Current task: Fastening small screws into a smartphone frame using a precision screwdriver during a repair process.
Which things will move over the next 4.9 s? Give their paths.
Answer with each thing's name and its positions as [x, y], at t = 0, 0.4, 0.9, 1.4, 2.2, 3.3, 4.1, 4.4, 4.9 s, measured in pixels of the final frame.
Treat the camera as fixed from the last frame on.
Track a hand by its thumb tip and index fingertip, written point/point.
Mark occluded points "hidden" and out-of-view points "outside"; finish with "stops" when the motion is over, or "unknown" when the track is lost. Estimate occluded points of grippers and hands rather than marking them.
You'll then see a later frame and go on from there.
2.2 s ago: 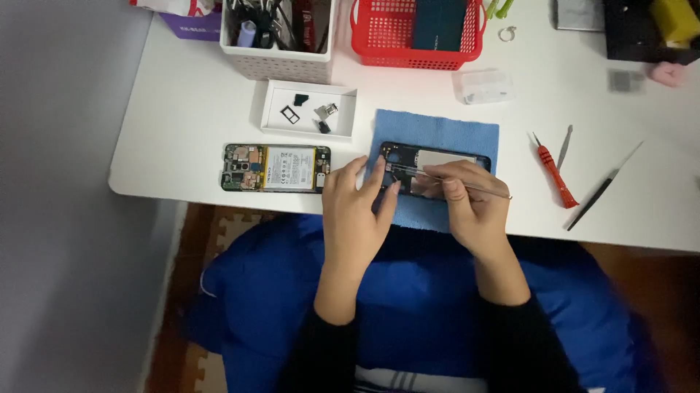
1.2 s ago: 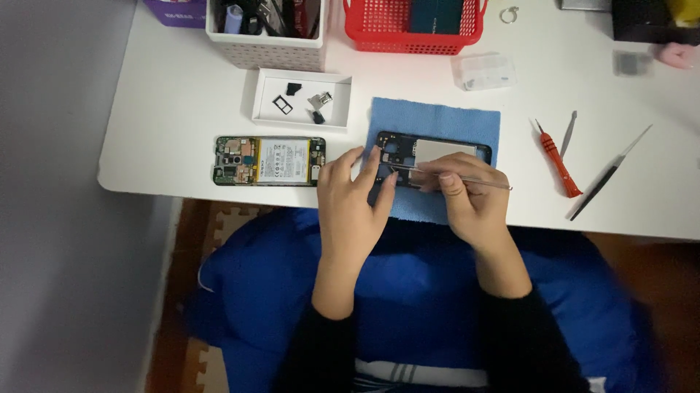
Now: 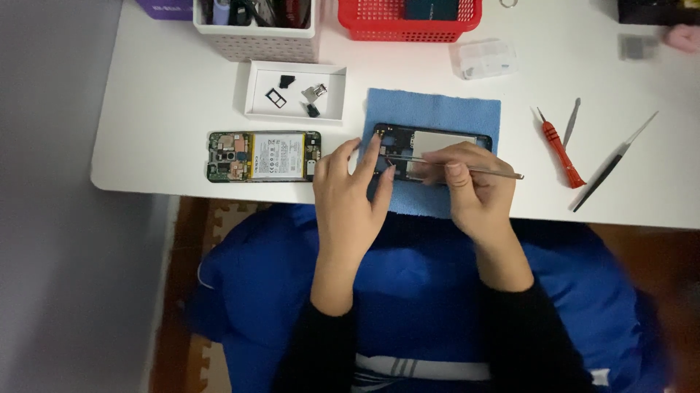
silver metal tweezers: [456, 167] [454, 168] [463, 162] [468, 156] [523, 146] [519, 158] stops
red precision screwdriver: [561, 153] [561, 153] [561, 153] [561, 153] [561, 153] [559, 146] [647, 154] [696, 139] [584, 42]
left hand: [392, 170]/[377, 139] [392, 168]/[375, 140] [391, 171]/[381, 145] [392, 169]/[384, 147] [392, 170]/[379, 145] [442, 163]/[431, 127] [492, 68]/[473, 77] [496, 64]/[473, 71] [492, 61]/[485, 64]
right hand: [444, 158]/[420, 164] [442, 159]/[421, 165] [464, 153]/[433, 159] [482, 149]/[445, 151] [520, 148]/[512, 137] [549, 146]/[562, 140] [628, 152]/[618, 124] [643, 125]/[638, 117] [553, 33]/[553, 36]

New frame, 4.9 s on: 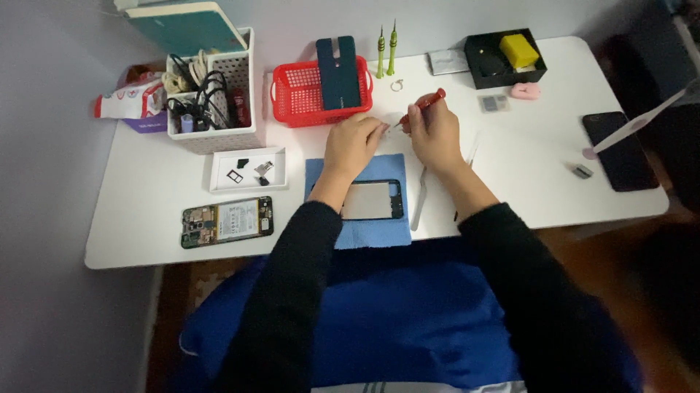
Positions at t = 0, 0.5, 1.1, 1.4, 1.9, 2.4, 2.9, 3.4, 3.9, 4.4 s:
red precision screwdriver: [421, 109] [407, 117] stops
right hand: [414, 104]/[416, 106] [402, 117]/[404, 115] [403, 117]/[404, 114] [403, 116]/[406, 113] [401, 118]/[402, 115] stops

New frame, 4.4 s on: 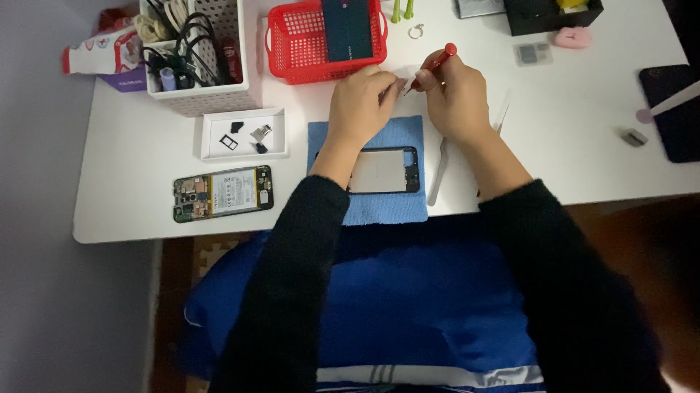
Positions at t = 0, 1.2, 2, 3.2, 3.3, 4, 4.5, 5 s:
red precision screwdriver: [432, 67] [467, 72] [382, 156] [400, 160] [401, 159] [402, 160] [404, 159] [396, 162]
left hand: [402, 81]/[395, 87] [386, 80]/[382, 104] [321, 207]/[316, 192] [329, 203]/[327, 193] stops
right hand: [426, 72]/[425, 74] [455, 69]/[456, 71] [369, 152]/[374, 153] [388, 156]/[394, 157] [392, 153]/[395, 154] [389, 155]/[394, 156] [391, 155]/[395, 155] [384, 156]/[389, 159]

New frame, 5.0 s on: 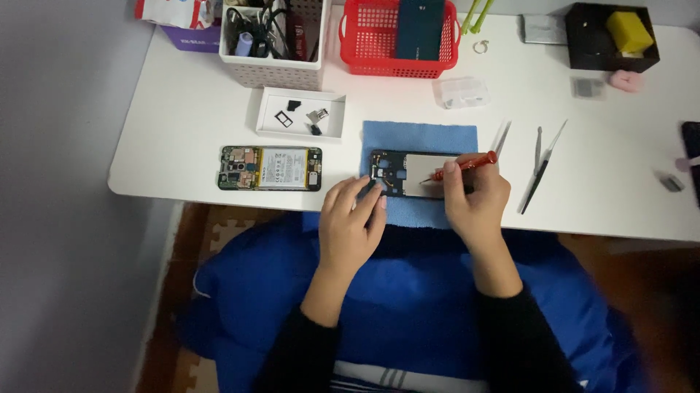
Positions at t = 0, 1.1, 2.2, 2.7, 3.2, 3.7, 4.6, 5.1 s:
red precision screwdriver: [460, 167] [459, 167] [435, 237] [431, 244] [443, 256] [438, 264] [436, 254] [428, 262]
small metal magnetizer: [672, 182] [672, 182] [672, 182] [672, 182] [562, 212] [470, 234] stops
left hand: [381, 197]/[382, 186] [380, 198]/[382, 185] [403, 228]/[423, 228] [431, 251]/[448, 253] [444, 263]/[459, 259] [442, 266]/[452, 260] [431, 256]/[446, 252] [444, 264]/[436, 252]
right hand: [450, 160]/[452, 163] [450, 160]/[450, 165] [421, 237]/[425, 222] [695, 191]/outside [562, 215]/[572, 200] [470, 238]/[470, 218] [465, 236]/[464, 223] [467, 237]/[465, 222]

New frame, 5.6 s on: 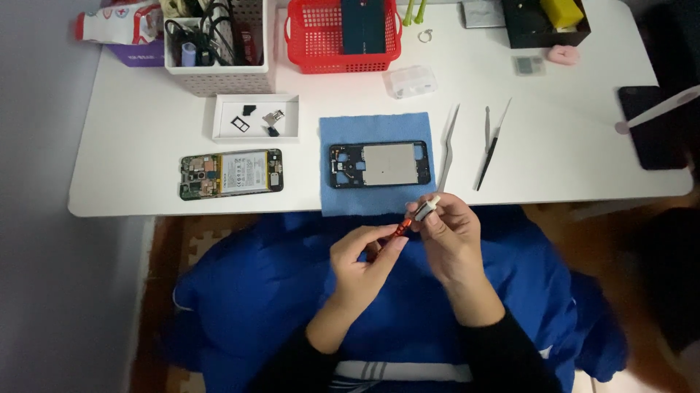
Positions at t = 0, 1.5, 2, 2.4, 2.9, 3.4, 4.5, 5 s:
red precision screwdriver: [394, 235] [367, 219] [425, 150] [420, 154] [422, 154] [385, 156] [379, 154] [378, 155]
small metal magnetizer: [424, 209] [583, 145] stops
left hand: [405, 237]/[398, 227] [370, 221]/[368, 209] [366, 202]/[359, 183] [366, 203]/[360, 183] [366, 202]/[360, 183] [364, 201]/[357, 183] [365, 202]/[358, 183] [363, 198]/[350, 176]
right hand: [426, 211]/[424, 198] [381, 213]/[368, 197] [397, 160]/[402, 156] [391, 160]/[396, 157] [389, 161]/[396, 159] [351, 154]/[367, 155] [354, 152]/[371, 153] [348, 153]/[367, 154]

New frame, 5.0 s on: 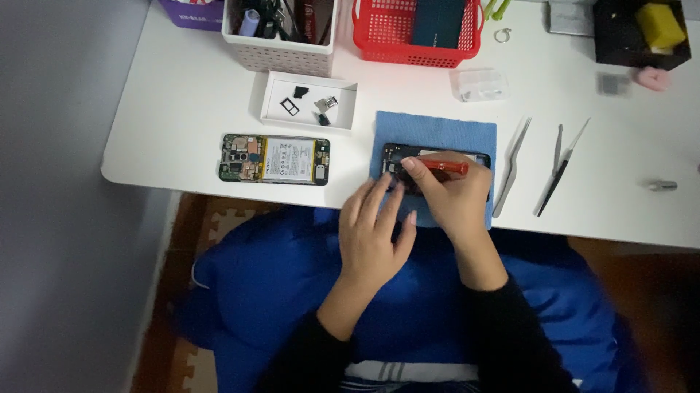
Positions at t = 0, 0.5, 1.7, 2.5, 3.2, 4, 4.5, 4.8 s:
left hand: [414, 212]/[404, 186] [411, 208]/[394, 173] [409, 207]/[396, 178] stops

